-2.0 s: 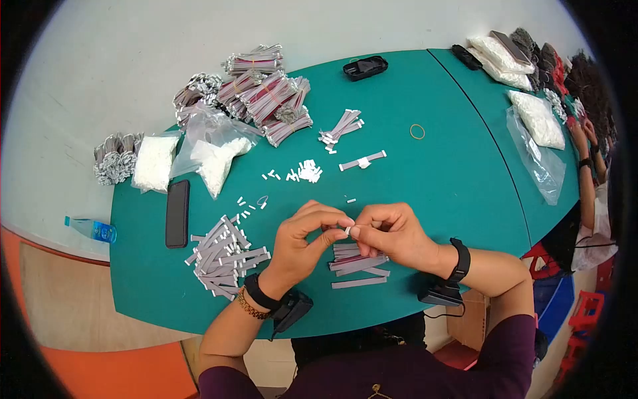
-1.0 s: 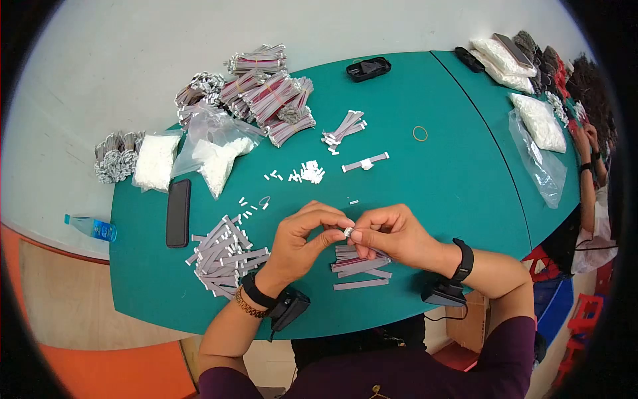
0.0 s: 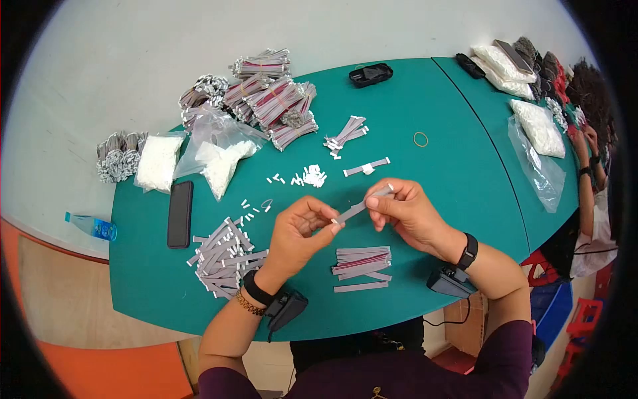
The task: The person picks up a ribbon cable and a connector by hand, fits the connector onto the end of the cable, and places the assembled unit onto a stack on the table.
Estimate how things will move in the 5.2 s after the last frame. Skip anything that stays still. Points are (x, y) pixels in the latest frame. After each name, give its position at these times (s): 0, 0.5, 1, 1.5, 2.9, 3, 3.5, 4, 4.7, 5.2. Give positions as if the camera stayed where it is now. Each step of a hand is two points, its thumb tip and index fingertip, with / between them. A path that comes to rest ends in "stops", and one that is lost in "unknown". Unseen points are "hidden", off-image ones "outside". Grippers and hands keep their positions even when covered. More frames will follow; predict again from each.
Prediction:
grey ribbon cable: (362, 204) (363, 225) (356, 249) (357, 248) (356, 245) (356, 243) (355, 241) (356, 239) (356, 245) (357, 248)
small white connector: (335, 221) (354, 258) (368, 271) (367, 267) (365, 265) (366, 264) (366, 262) (366, 259) (367, 262) (368, 264)
left hand: (337, 227)/(331, 216) (358, 266)/(357, 212) (345, 235)/(349, 225) (345, 233)/(346, 226) (340, 230)/(343, 224) (339, 229)/(343, 223) (336, 225)/(343, 223) (335, 223)/(343, 225) (342, 229)/(343, 224) (343, 229)/(343, 223)
right hand: (370, 200)/(368, 203) (366, 214)/(361, 218) (353, 241)/(354, 252) (353, 241)/(350, 248) (353, 236)/(351, 246) (353, 234)/(349, 243) (354, 234)/(348, 241) (355, 232)/(349, 239) (352, 238)/(349, 246) (352, 241)/(349, 248)

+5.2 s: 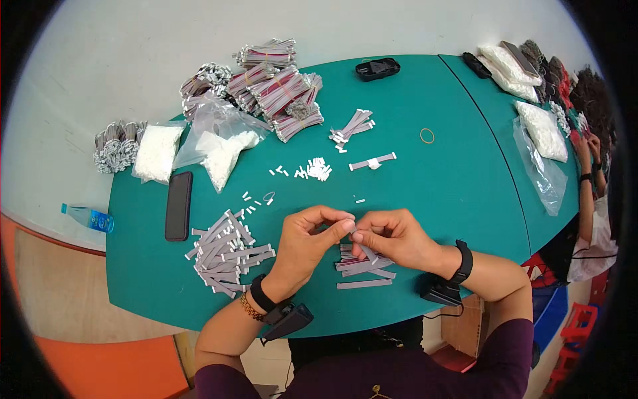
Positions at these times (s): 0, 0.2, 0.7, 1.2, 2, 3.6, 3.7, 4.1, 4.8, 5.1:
grey ribbon cable: (364, 244) (364, 245) (360, 224) (359, 228) stops
small white connector: hidden hidden hidden hidden (269, 198) (351, 230) stops
left hand: (350, 225)/(350, 219) (350, 225)/(350, 222) (354, 230)/(356, 219) (351, 225)/(351, 226) (264, 201)/(263, 199) (347, 229)/(353, 222) stops
right hand: (359, 237)/(355, 245) (358, 234)/(352, 240) (364, 225)/(360, 233) (360, 232)/(357, 238) (362, 231)/(359, 239) (362, 237)/(362, 243) stops

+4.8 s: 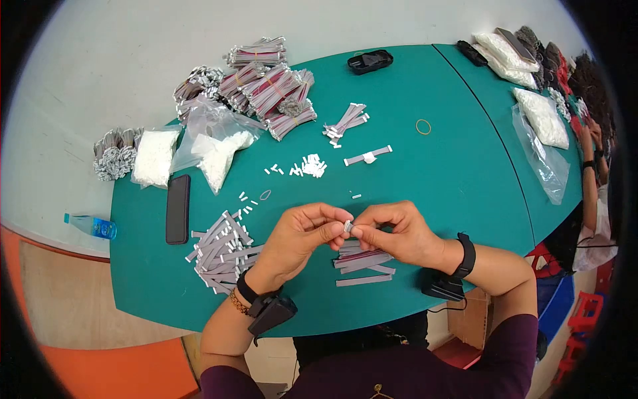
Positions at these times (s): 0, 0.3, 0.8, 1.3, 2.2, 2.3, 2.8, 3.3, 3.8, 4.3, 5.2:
right hand: (357, 233)/(358, 240) (358, 233)/(358, 239) (357, 233)/(358, 239) (358, 230)/(366, 242) (358, 232)/(363, 245) (359, 233)/(364, 247) (358, 230)/(363, 246) (357, 231)/(358, 238) (357, 233)/(359, 241) (357, 233)/(361, 241) (362, 232)/(364, 223)

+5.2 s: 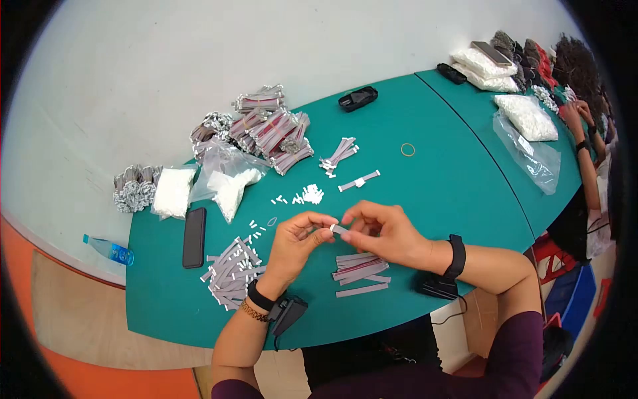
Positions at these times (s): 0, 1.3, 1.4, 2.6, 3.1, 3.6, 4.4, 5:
grey ribbon cable: (344, 232) (346, 238) (348, 237) (352, 231) (340, 244) (337, 242) (227, 268) hidden
small white connector: (333, 227) (340, 234) (341, 233) (338, 227) (331, 238) (324, 236) (209, 268) hidden
grey ribbon cable: hidden hidden hidden hidden hidden hidden (351, 260) (350, 244)
left hand: (332, 232)/(335, 222) (337, 237)/(337, 233) (337, 236)/(338, 233) (329, 229)/(335, 225) (330, 237)/(333, 242) (318, 228)/(321, 230) (211, 270)/(213, 268) (321, 243)/(322, 229)
right hand: (348, 237)/(350, 230) (347, 242)/(348, 239) (347, 241)/(349, 240) (347, 231)/(352, 242) (343, 249)/(352, 258) (346, 244)/(349, 255) (354, 271)/(358, 264) (346, 241)/(355, 248)

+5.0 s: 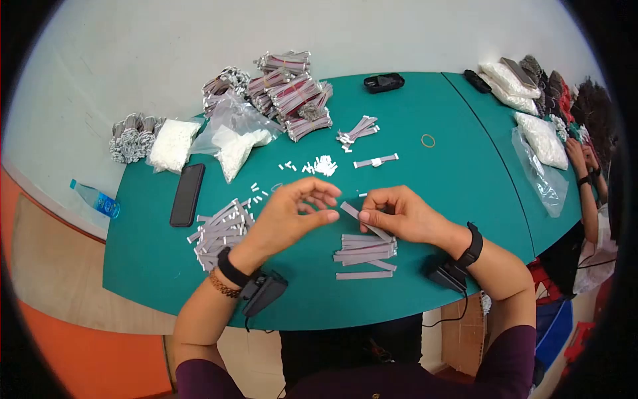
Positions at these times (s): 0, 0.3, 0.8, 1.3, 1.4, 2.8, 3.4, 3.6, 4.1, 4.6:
grey ribbon cable: (366, 221) (369, 214) (365, 212) (365, 217) (365, 217) (360, 210) (365, 209) (366, 208) (373, 196) (363, 207)
small white connector: hidden hidden hidden hidden hidden hidden hidden (311, 170) (358, 205) (355, 213)
left hand: (336, 214)/(338, 199) (353, 202)/(353, 198) (350, 204)/(352, 197) (352, 205)/(352, 202) (352, 205)/(353, 203) (355, 207)/(358, 206) (307, 166)/(306, 163) (308, 171)/(306, 165) (357, 206)/(356, 201) (351, 216)/(352, 208)
right hand: (362, 216)/(369, 227) (365, 203)/(367, 216) (364, 206)/(358, 221) (361, 210)/(357, 223) (362, 210)/(357, 223) (360, 212)/(359, 223) (365, 211)/(367, 225) (366, 210)/(369, 224) (374, 201)/(373, 212) (367, 210)/(363, 220)

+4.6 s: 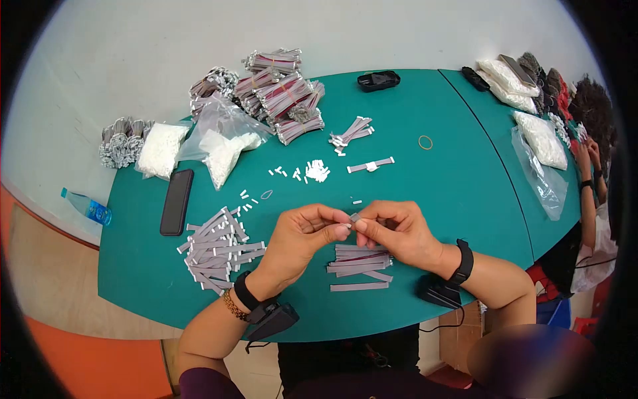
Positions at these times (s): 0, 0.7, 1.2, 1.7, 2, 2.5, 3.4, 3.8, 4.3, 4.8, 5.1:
right hand: (361, 224)/(357, 233) (357, 234)/(360, 244) (357, 234)/(361, 244) stops

